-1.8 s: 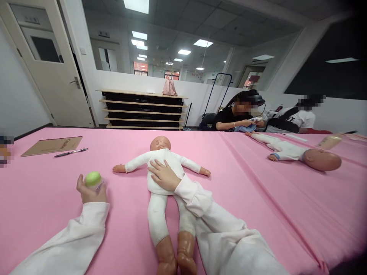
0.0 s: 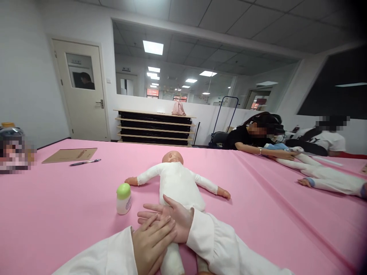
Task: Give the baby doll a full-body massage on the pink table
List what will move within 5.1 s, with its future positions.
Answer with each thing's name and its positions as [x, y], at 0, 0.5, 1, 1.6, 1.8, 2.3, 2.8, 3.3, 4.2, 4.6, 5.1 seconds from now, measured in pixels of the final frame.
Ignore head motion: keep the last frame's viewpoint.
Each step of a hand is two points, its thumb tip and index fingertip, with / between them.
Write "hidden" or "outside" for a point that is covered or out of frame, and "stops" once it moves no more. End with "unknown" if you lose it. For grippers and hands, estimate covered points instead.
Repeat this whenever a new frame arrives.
left hand: [164, 243]/[178, 231] [166, 257]/[180, 240] [167, 252]/[180, 235] [164, 248]/[178, 236] [161, 247]/[175, 233] [165, 263]/[175, 261] [176, 197]/[182, 200] [175, 198]/[181, 200] [177, 200]/[182, 201] [173, 197]/[182, 188] [175, 199]/[184, 197]
right hand: [162, 196]/[144, 209] [161, 199]/[144, 212] [158, 206]/[144, 216] [157, 206]/[143, 218] [157, 207]/[143, 221] [155, 209]/[142, 217] [174, 187]/[165, 181] [185, 185]/[176, 185] [181, 187]/[172, 189] [184, 183]/[178, 173] [182, 186]/[172, 183]

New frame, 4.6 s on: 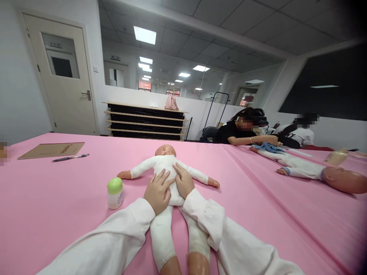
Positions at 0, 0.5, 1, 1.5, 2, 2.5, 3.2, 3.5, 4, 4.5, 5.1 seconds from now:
left hand: [166, 188]/[175, 179] [169, 190]/[177, 188] [170, 192]/[177, 194] [169, 191]/[174, 194] [170, 192]/[175, 195] [168, 191]/[176, 192] [170, 193]/[179, 192] [169, 192]/[176, 191] [171, 194]/[174, 198] [179, 203]/[186, 199] [177, 200]/[182, 198]
right hand: [178, 175]/[172, 165] [175, 178]/[166, 174] [174, 180]/[163, 178] [175, 181]/[164, 179] [175, 181]/[164, 178] [174, 181]/[163, 176] [179, 171]/[177, 164] [174, 174]/[172, 168] [174, 174]/[172, 168] [174, 175]/[166, 170] [177, 179]/[167, 174]

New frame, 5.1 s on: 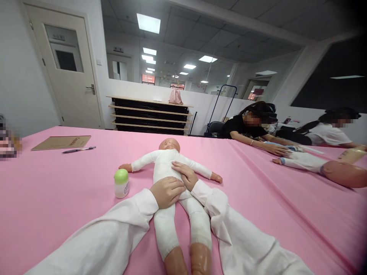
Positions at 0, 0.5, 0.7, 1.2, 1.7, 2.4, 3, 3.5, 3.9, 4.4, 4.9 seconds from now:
left hand: [181, 192]/[186, 191] [181, 193]/[186, 191] [178, 186]/[184, 180] [175, 183]/[179, 181] [179, 191]/[187, 186] [174, 182]/[178, 179] [174, 185]/[181, 180] [173, 183]/[180, 176] [170, 164]/[174, 163] [169, 161]/[165, 151] [164, 161]/[161, 151]
right hand: [181, 173]/[171, 168] [178, 169]/[176, 163] [178, 167]/[176, 161] [176, 171]/[174, 165] [165, 166]/[158, 161] [179, 160]/[174, 152] [184, 168]/[180, 160] [183, 172]/[177, 163] [183, 171]/[182, 160] stops

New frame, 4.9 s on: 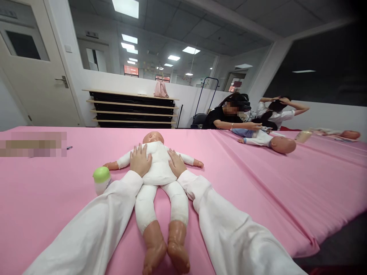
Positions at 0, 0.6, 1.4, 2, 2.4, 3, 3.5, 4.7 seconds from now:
left hand: [149, 154]/[146, 145] [139, 154]/[139, 147] [132, 161]/[130, 152] [132, 160]/[131, 153] [133, 166]/[131, 155] [133, 166]/[133, 156] [151, 205]/[160, 195] [160, 236]/[170, 232]
right hand: [169, 160]/[167, 151] [173, 158]/[173, 152] [181, 156]/[181, 151] [173, 187]/[165, 191] [175, 195]/[167, 200] [173, 193]/[167, 198] [173, 193]/[166, 199] [173, 216]/[162, 216]

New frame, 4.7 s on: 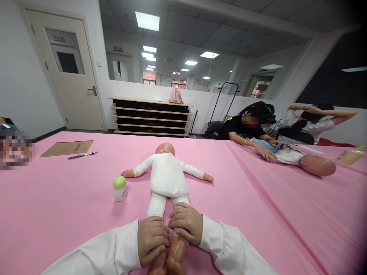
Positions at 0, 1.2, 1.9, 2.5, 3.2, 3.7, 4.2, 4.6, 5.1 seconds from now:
left hand: [163, 250]/[173, 249] [159, 251]/[167, 251] [157, 248]/[168, 242] [157, 236]/[169, 228] [157, 227]/[166, 219] [158, 243]/[168, 238] [160, 247]/[169, 248] [151, 240]/[161, 240] [151, 222]/[159, 227]
right hand: [176, 233]/[166, 231] [173, 232]/[163, 230] [181, 231]/[166, 228] [176, 234]/[165, 228] [176, 219]/[167, 214] [179, 229]/[165, 236] [169, 248]/[164, 246] [185, 201]/[177, 207] [161, 162]/[159, 155]

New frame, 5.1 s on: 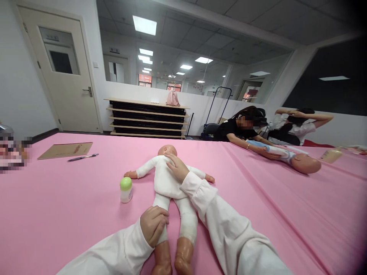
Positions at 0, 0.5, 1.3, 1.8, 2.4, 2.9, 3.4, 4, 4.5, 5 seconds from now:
left hand: [162, 220]/[168, 225] [165, 219]/[171, 225] [176, 178]/[174, 176] [173, 171]/[171, 171] [170, 170]/[169, 170] [172, 180]/[168, 180] [172, 180]/[167, 182] [169, 171]/[169, 174] [169, 168]/[169, 169] [168, 176]/[167, 177]
right hand: [166, 163]/[163, 155] [163, 165]/[162, 157] [179, 183]/[176, 178] [176, 175]/[174, 171] [174, 171]/[171, 167] [177, 181]/[174, 179] [178, 183]/[174, 180] [176, 175]/[174, 173] [175, 171]/[172, 168] [178, 180]/[175, 178]

